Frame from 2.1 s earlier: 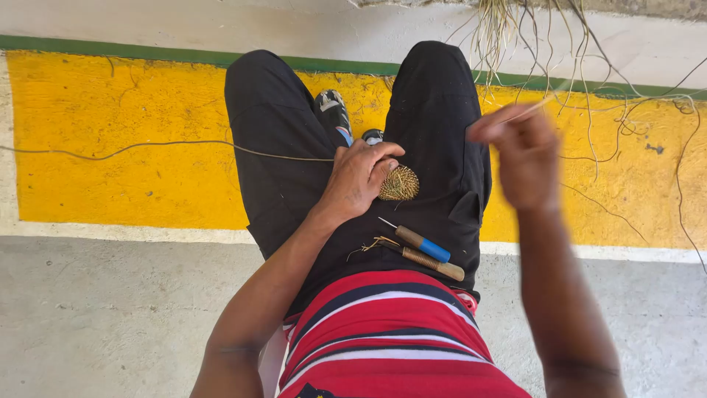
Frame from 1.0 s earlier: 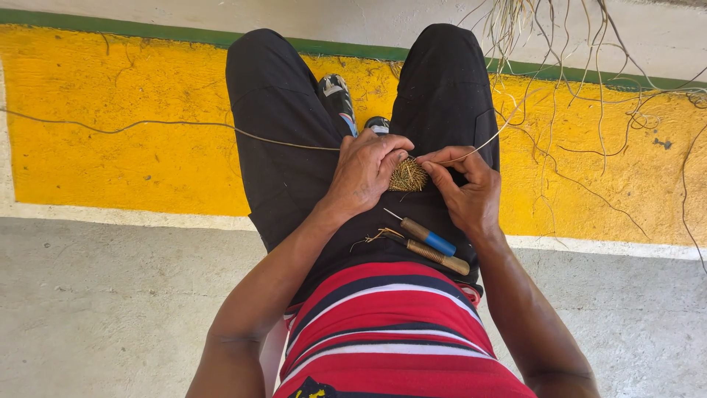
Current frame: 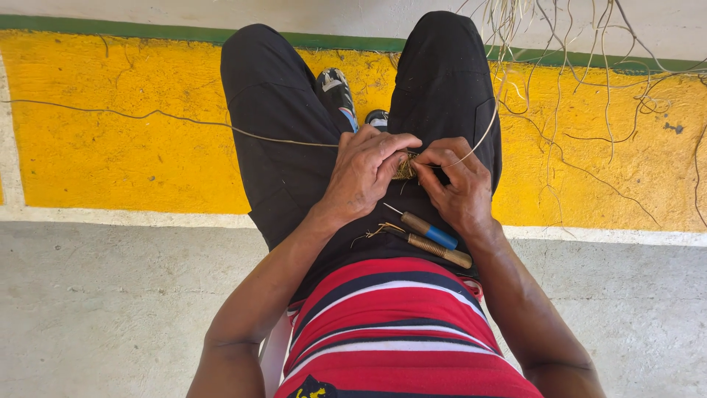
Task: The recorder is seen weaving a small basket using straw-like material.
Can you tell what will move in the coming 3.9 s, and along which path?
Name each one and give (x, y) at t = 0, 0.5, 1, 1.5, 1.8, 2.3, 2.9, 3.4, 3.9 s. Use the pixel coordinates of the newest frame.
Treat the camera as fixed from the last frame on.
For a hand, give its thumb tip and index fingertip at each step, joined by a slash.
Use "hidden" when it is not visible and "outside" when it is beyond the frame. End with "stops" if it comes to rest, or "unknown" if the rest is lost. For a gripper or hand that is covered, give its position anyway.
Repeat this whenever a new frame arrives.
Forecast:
thin pale weaving strand: (489, 127) (499, 131) (492, 118) (487, 118) (492, 119) (431, 98) (482, 233) (468, 272) (479, 256)
left hand: (404, 158)/(418, 141) (402, 152)/(414, 132) (401, 152)/(414, 132) (401, 154)/(404, 145) (402, 154)/(402, 149) (402, 177)/(400, 164) (404, 173)/(409, 162) (409, 166)/(407, 160) (407, 166)/(409, 159)
right hand: (416, 165)/(422, 159) (413, 159)/(421, 152) (412, 160)/(421, 155) (413, 161)/(420, 154) (410, 161)/(418, 156) (419, 167)/(413, 162) (423, 182)/(425, 163) (417, 170)/(423, 163) (417, 161)/(421, 155)

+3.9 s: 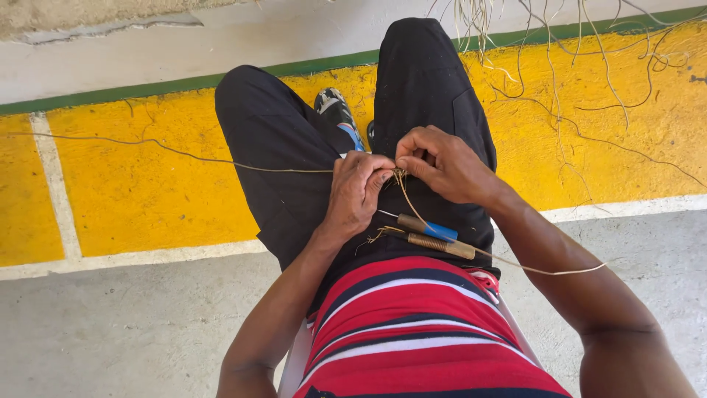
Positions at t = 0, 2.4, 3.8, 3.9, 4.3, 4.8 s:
small round woven basket base: (399, 175) (398, 175) (393, 172) (394, 175) (396, 183) (405, 189)
thin pale weaving strand: (475, 250) (405, 116) (583, 128) (560, 147) (445, 265) (444, 265)
left hand: (391, 172)/(391, 164) (398, 178)/(395, 166) (394, 177)/(397, 156) (382, 180)/(396, 154) (386, 188)/(399, 164) (397, 194)/(399, 185)
right hand: (400, 165)/(403, 158) outside (401, 180)/(405, 175) (400, 181)/(404, 175) (415, 150)/(411, 145) (414, 28)/(415, 42)

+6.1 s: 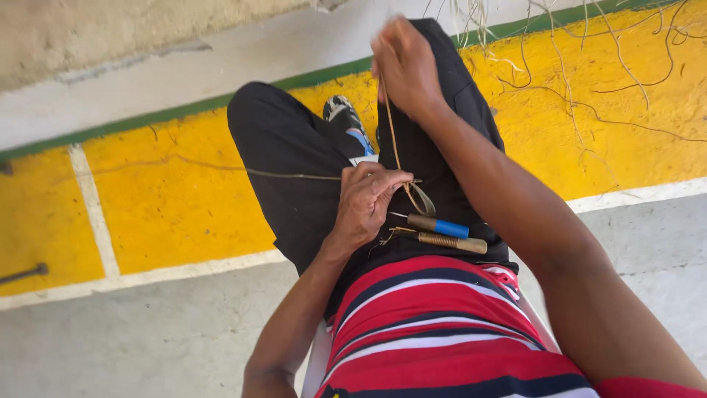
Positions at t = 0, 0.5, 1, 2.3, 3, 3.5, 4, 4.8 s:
small round woven basket base: (409, 182) (403, 173) (395, 162) (383, 179) (383, 179) (383, 179) hidden hidden
thin pale weaving strand: (391, 127) (378, 120) (363, 112) hidden (383, 78) (437, 112) (420, 194) (301, 197)
wooden-handled knife: (444, 241) (444, 241) (444, 241) (436, 230) (482, 141) outside (462, 142) (437, 125)
left hand: (399, 183)/(408, 173) (395, 177)/(403, 169) (385, 156)/(387, 143) (377, 89)/(372, 73) (379, 125)/(387, 123) (376, 172)/(381, 161) (424, 130)/(429, 121) (395, 145)/(409, 157)

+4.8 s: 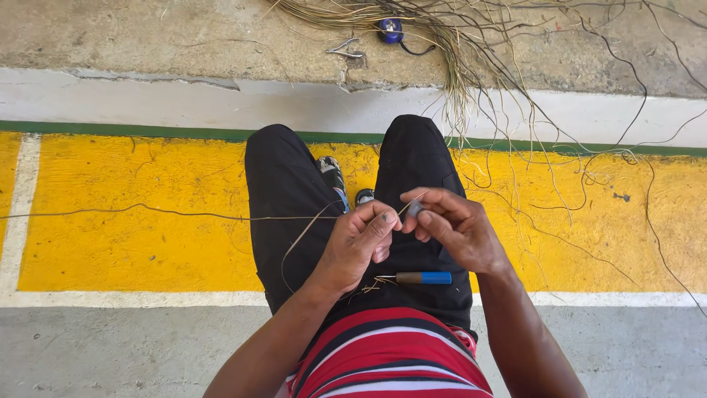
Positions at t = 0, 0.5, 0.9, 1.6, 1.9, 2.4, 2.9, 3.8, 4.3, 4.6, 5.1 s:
thin pale weaving strand: (293, 245) (296, 251) (294, 263) (296, 255) (294, 257) (293, 258) (294, 257) (294, 253) (291, 255) (297, 260) (295, 260)
wooden-handled knife: (418, 209) (419, 214) (427, 212) (423, 216) (423, 221) (431, 221) (437, 229) (422, 244) (485, 217) (438, 220) (434, 229)
left hand: (388, 215)/(396, 228) (393, 223)/(399, 235) (389, 225)/(395, 238) (394, 229)/(401, 240) (396, 232)/(402, 243) (395, 237)/(401, 247) (395, 238)/(401, 250) (399, 227)/(398, 234) (381, 225)/(383, 237) (389, 232)/(390, 248) (382, 233)/(384, 247)
right hand: (423, 215)/(412, 202) (422, 223)/(421, 206) (431, 217)/(432, 204) (428, 220)/(423, 207) (431, 224)/(427, 208) (440, 226)/(432, 211) (445, 234)/(432, 219) (410, 228)/(407, 222) (476, 201)/(478, 187) (429, 227)/(432, 207) (438, 237)/(435, 218)

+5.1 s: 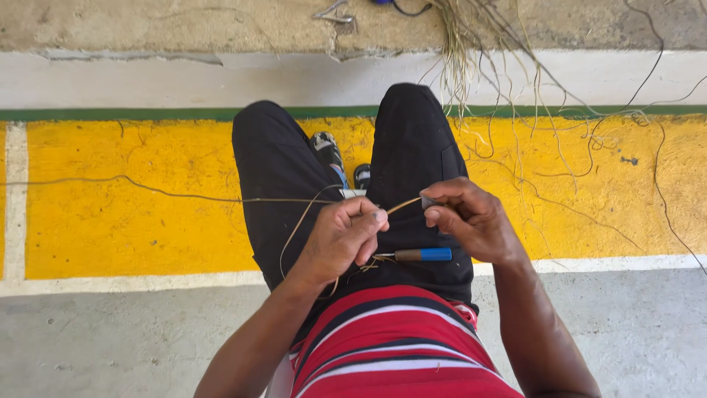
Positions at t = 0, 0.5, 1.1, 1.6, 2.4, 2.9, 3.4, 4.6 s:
small round woven basket base: hidden (358, 215) (368, 196) (375, 183) (374, 203) (374, 200) (370, 201) (370, 205)
thin pale weaving strand: (287, 243) (267, 243) (268, 217) (353, 147) (406, 246) (391, 178) (398, 167) (518, 169)
wooden-handled knife: (431, 207) (413, 238) (390, 277) stops
left hand: (377, 213)/(380, 228) (353, 191)/(358, 197) (385, 175)/(385, 183) (259, 136)/(259, 131) (369, 206)/(374, 199) (375, 202)/(381, 189) stops
right hand: (436, 214)/(432, 195) (386, 279)/(381, 259) (370, 239)/(370, 224) (397, 183)/(398, 174) (386, 193)/(387, 184) (413, 149)/(409, 154) (575, 149)/(602, 119) (400, 204)/(407, 199)

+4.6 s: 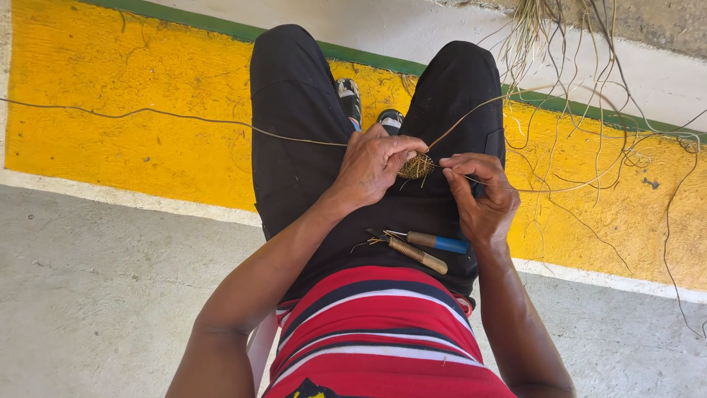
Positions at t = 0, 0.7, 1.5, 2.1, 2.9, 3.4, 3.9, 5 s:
small round woven basket base: (415, 166) (410, 166) (422, 178) (424, 178) (421, 171) (410, 168) (406, 170) (411, 189)
thin pale weaving strand: (608, 166) (524, 205) (444, 219) (424, 193) (449, 131) (467, 85) (491, 104) (465, 230)
left hand: (414, 155)/(424, 149) (412, 157)/(422, 149) (413, 179)/(415, 173) (416, 175)/(419, 168) (409, 165)/(418, 160) (405, 158)/(416, 151) (403, 160)/(416, 153) (402, 187)/(404, 179)
right hand: (446, 171)/(457, 168) (422, 170)/(429, 163) (421, 120)/(417, 125) (430, 110)/(424, 123) unknown

